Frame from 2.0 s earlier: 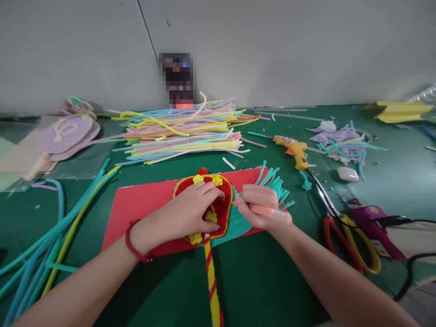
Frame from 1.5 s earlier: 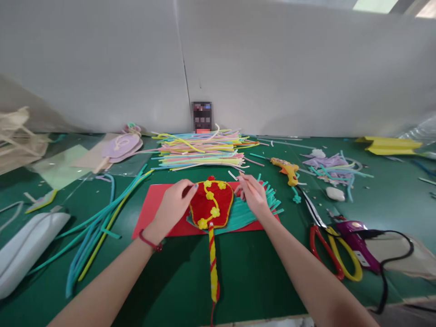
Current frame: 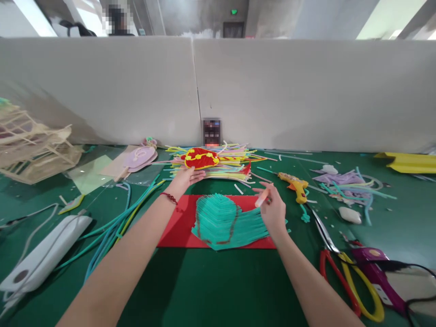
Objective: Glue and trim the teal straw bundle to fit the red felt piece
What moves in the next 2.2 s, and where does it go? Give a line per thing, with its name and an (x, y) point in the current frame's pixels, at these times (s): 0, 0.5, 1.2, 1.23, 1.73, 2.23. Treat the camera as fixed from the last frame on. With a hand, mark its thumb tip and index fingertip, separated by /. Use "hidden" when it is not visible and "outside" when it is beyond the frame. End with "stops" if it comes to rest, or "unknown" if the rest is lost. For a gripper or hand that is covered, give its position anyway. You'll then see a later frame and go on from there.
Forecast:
pink marker pen: (262, 197) (240, 185) (247, 190) stops
left hand: (196, 168)/(199, 168) (188, 186)/(190, 191) (192, 192)/(194, 200) (194, 193)/(195, 200) (201, 209)/(202, 190) (197, 210)/(199, 192)
right hand: (260, 198)/(259, 184) (245, 194)/(243, 180) (249, 214)/(242, 216) (248, 213)/(242, 215) (250, 211)/(241, 204) (236, 211)/(238, 197)

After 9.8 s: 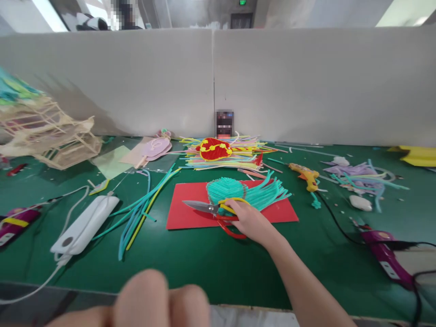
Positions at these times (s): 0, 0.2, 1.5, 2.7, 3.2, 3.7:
scissors with red and yellow handles: (217, 211) (221, 214) (246, 189) (263, 180) (294, 179) (288, 177)
right hand: (234, 218)/(223, 205) (232, 217)/(223, 204) (245, 199)/(251, 196) (262, 189)/(266, 189) (288, 186)/(294, 186) (281, 184)/(288, 184)

